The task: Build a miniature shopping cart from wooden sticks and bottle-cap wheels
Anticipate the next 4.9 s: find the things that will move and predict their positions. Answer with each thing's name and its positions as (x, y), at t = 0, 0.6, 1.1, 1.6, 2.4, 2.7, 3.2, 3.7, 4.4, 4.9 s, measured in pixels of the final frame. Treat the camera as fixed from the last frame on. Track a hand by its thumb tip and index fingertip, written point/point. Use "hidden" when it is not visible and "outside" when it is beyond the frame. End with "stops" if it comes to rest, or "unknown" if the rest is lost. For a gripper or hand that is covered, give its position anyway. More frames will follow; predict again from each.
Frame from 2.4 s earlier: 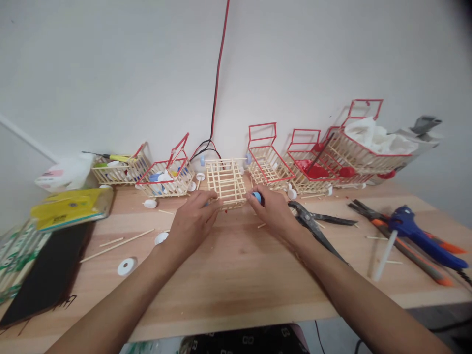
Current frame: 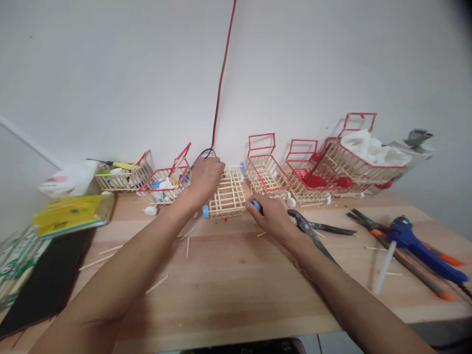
left hand: (220, 170)/(219, 173) (225, 172)/(230, 167) (213, 208)/(216, 209) (203, 202)/(213, 199) (213, 214)/(218, 217) stops
right hand: (247, 204)/(248, 208) (247, 205)/(248, 208) (247, 205)/(247, 209) (247, 204)/(247, 207) (247, 202)/(248, 209) (252, 195)/(247, 209) (254, 193)/(247, 203) (283, 192)/(275, 193) (332, 215)/(329, 219) (301, 239)/(296, 248)

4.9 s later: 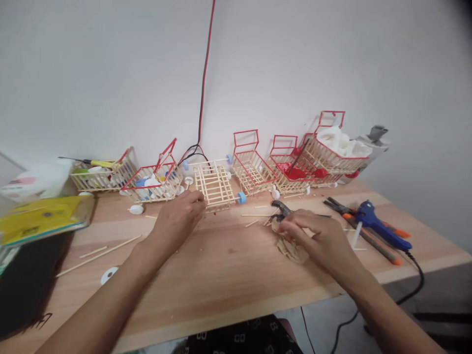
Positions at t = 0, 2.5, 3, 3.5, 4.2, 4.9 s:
blue hot glue gun: (369, 215) (269, 178) (252, 177) (250, 178) (246, 177) (244, 175)
right hand: (283, 224)/(279, 233) (270, 185)/(274, 202) (253, 186)/(265, 199) (251, 183)/(268, 196) (249, 182)/(270, 191) (245, 182)/(268, 191)

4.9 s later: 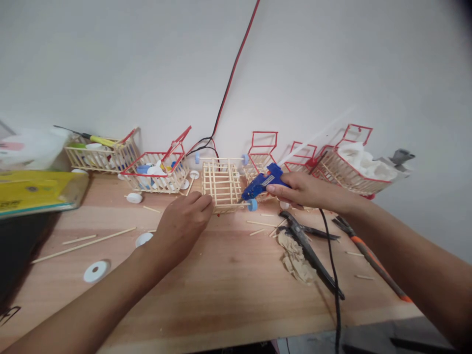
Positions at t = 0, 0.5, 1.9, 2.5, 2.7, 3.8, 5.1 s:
blue hot glue gun: (267, 181) (268, 181) (261, 181) (267, 181) (262, 180) (242, 182) (240, 180)
right hand: (264, 188)/(285, 201) (265, 189)/(284, 201) (258, 190)/(279, 198) (265, 189)/(285, 199) (259, 188)/(279, 200) (239, 190)/(259, 200) (239, 186)/(257, 203)

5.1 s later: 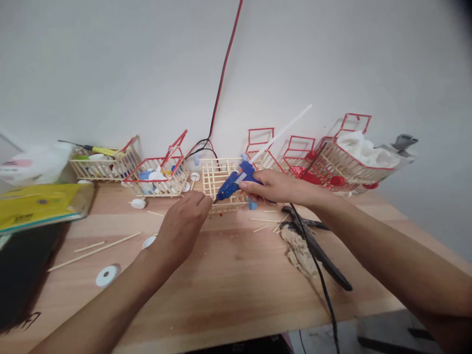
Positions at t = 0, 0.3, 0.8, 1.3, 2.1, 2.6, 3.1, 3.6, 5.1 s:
right hand: (237, 185)/(257, 200) (237, 185)/(260, 196) (236, 186)/(258, 193) (236, 182)/(254, 198) (234, 184)/(257, 191) (239, 180)/(257, 196) (235, 181)/(258, 190) (232, 183)/(255, 191) (234, 181)/(249, 192)

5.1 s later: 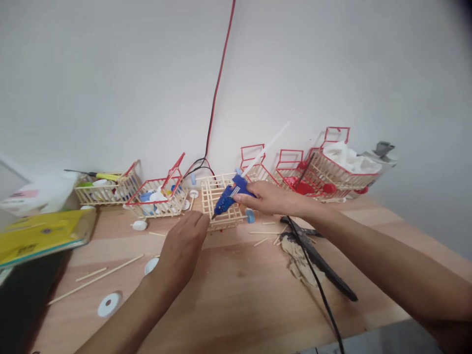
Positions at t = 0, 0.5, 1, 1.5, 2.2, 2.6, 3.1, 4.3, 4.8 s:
blue hot glue gun: (233, 193) (229, 195) (230, 195) (235, 193) (238, 194) (250, 195) (294, 196) (265, 199) (277, 194)
right hand: (231, 198)/(246, 207) (230, 201)/(247, 209) (231, 200)/(249, 208) (237, 197)/(256, 204) (240, 197)/(258, 206) (250, 198)/(266, 207) (289, 205)/(296, 213) (260, 201)/(275, 211) (272, 202)/(278, 208)

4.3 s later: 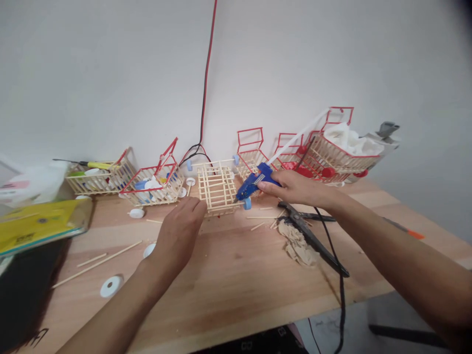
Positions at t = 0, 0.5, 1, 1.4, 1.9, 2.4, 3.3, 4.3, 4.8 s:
blue hot glue gun: (259, 180) (271, 174) (374, 188) (388, 221) (390, 224) stops
left hand: (195, 212)/(202, 222) (193, 213)/(202, 222) (197, 212)/(199, 223) (200, 211)/(200, 222) (199, 211)/(201, 220) (200, 212)/(201, 220) (196, 220)/(204, 205) (195, 217)/(204, 202) (197, 217)/(205, 200)
right hand: (256, 185)/(271, 195) (268, 185)/(275, 192) (369, 198)/(376, 172) (387, 229)/(401, 209) (365, 198)/(356, 189) (242, 206)/(240, 199) stops

